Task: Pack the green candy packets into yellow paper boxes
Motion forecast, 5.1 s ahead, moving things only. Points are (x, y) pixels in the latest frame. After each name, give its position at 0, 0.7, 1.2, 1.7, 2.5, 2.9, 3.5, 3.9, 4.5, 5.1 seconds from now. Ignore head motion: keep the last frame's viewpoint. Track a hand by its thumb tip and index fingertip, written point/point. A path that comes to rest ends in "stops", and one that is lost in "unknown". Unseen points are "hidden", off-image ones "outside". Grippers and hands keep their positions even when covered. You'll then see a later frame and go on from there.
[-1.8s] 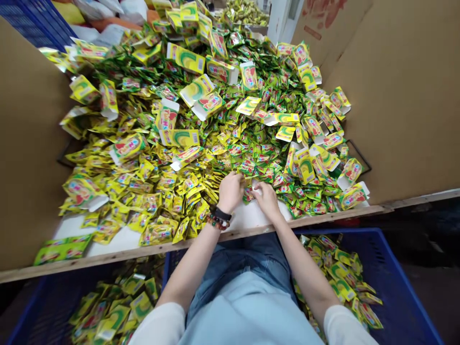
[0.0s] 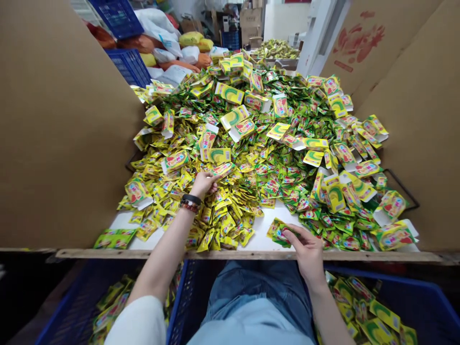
yellow paper box: (221, 172) (258, 235) (275, 246) (264, 245) (264, 245) (261, 241) hidden hidden hidden hidden
left hand: (223, 172)/(216, 176) (270, 239)/(260, 225) (280, 250)/(280, 231) (268, 249)/(263, 226) (272, 251)/(262, 237) (265, 245)/(264, 228) (256, 222)/(263, 217) (257, 209)/(261, 209) (264, 214)/(270, 211) (266, 216)/(267, 220)
right hand: (285, 232)/(284, 226) (285, 238)/(279, 235) (282, 237)/(272, 236) (266, 238)/(263, 234) (267, 241)/(262, 222) (263, 243)/(257, 229) (331, 266)/(327, 260) (294, 199)/(288, 194) (278, 219)/(279, 217) (274, 214)/(273, 211)

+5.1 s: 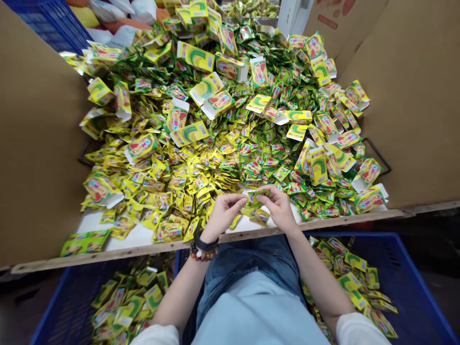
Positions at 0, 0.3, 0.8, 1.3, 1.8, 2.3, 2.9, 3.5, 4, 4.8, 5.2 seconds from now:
yellow paper box: (190, 134) (190, 134) (193, 132) (231, 200) (245, 217) (261, 228) (257, 230) (255, 228) (260, 226) hidden hidden
bunch of green candy packets: (255, 203) (254, 202) (262, 209) (275, 190) (277, 214) (269, 220) hidden hidden hidden hidden hidden
left hand: (249, 199)/(251, 202) (244, 200)/(247, 200) (195, 141)/(182, 123) (242, 219)/(231, 188) (250, 224)/(240, 200) (260, 238)/(261, 216) (267, 236)/(262, 212) (268, 237)/(257, 216) (268, 232)/(261, 212) (267, 237)/(261, 216) (260, 207)/(258, 202)
right hand: (257, 196)/(255, 193) (255, 200)/(257, 193) (267, 208)/(267, 201) (283, 191)/(284, 183) (279, 213)/(276, 207) (272, 220)/(259, 211) (266, 225)/(256, 218) (254, 230)/(249, 214) (261, 221)/(255, 212) (307, 242)/(300, 233) (279, 191)/(274, 178)

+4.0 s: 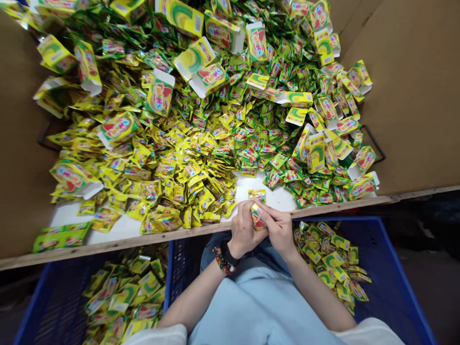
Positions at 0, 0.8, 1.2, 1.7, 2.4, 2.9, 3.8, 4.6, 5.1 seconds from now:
yellow paper box: (316, 153) (316, 153) (316, 153) (316, 153) (253, 140) (250, 192) (252, 207) (250, 208) hidden
bunch of green candy packets: hidden hidden hidden (285, 193) (307, 156) (266, 181) hidden hidden hidden
left hand: (263, 221)/(257, 201) (263, 226)/(256, 205) (255, 196)/(253, 191) (269, 193)/(281, 189) (244, 155)/(242, 132) (257, 199)/(246, 182) (258, 213)/(246, 193) (255, 215)/(253, 196) (229, 182)/(231, 182)
right hand: (258, 210)/(251, 201) (301, 230)/(295, 221) (274, 180)/(270, 167) (287, 193)/(289, 186) (302, 158)/(306, 154) (266, 181)/(263, 177) (257, 207)/(255, 191) (250, 217)/(244, 203) (291, 194)/(277, 187)

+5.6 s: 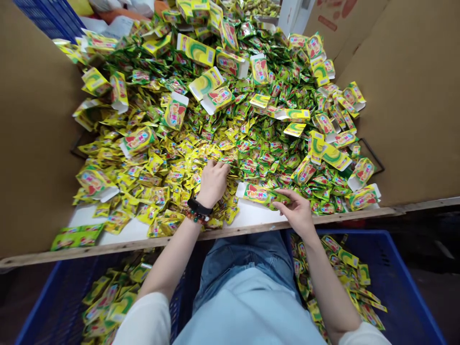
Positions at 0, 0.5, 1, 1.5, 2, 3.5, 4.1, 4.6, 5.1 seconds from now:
yellow paper box: (254, 194) (254, 194) (254, 194) (254, 199) (253, 206) (253, 219) (253, 220) hidden hidden
bunch of green candy packets: (279, 198) (277, 197) (282, 196) (265, 212) (273, 197) hidden hidden hidden hidden
left hand: (225, 172)/(229, 175) (222, 173)/(226, 176) (252, 199)/(249, 196) unknown
right hand: (273, 202)/(273, 191) (267, 201)/(271, 198) (276, 195)/(279, 188) (267, 212)/(266, 209) (275, 201)/(277, 194) (255, 218)/(251, 207) (258, 219)/(252, 206) (302, 239)/(295, 235) (256, 178)/(243, 169)

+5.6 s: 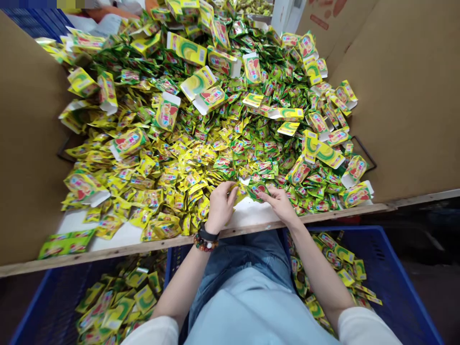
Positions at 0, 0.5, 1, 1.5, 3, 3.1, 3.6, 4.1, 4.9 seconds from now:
yellow paper box: (298, 171) (298, 171) (297, 168) (264, 205) (254, 218) (254, 218) (279, 233) (283, 237) hidden
bunch of green candy packets: (255, 192) (255, 202) (329, 199) (285, 192) hidden hidden hidden hidden hidden
left hand: (236, 188)/(237, 188) (251, 193)/(262, 191) (309, 173)/(301, 156) (265, 208)/(267, 186) (260, 224)/(252, 204) (259, 225)/(253, 204) (286, 245)/(279, 219) (288, 249)/(278, 213) (243, 193)/(243, 187)
right hand: (258, 192)/(255, 195) (255, 204)/(254, 199) (330, 198)/(331, 191) (294, 194)/(288, 187) (251, 224)/(248, 206) (254, 226)/(251, 209) (282, 236)/(281, 225) (292, 243)/(288, 229) (257, 199)/(259, 192)

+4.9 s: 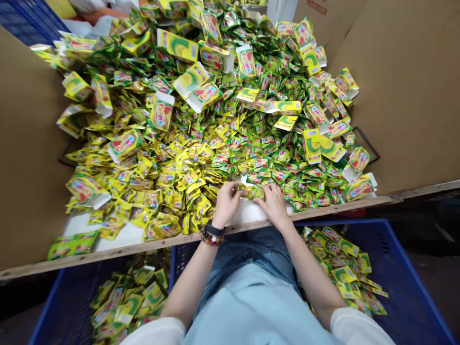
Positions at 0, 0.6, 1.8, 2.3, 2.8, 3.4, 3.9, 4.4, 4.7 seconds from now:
yellow paper box: (285, 123) (285, 123) (267, 192) (264, 215) (255, 218) (256, 220) (256, 218) (269, 229) hidden
bunch of green candy packets: (251, 192) (258, 195) (289, 197) (273, 211) hidden hidden hidden hidden hidden
left hand: (241, 190)/(241, 185) (261, 200)/(258, 196) (271, 203)/(272, 177) (264, 220)/(263, 203) (261, 220)/(258, 202) (267, 225)/(259, 209) (259, 222)/(256, 203) (270, 232)/(261, 208) (249, 196)/(251, 193)
right hand: (256, 196)/(257, 189) (259, 200)/(262, 186) (286, 193)/(285, 191) (275, 205)/(267, 201) (258, 211)/(251, 199) (259, 213)/(261, 193) (256, 215)/(250, 203) (281, 228)/(274, 216) (297, 211)/(294, 198)

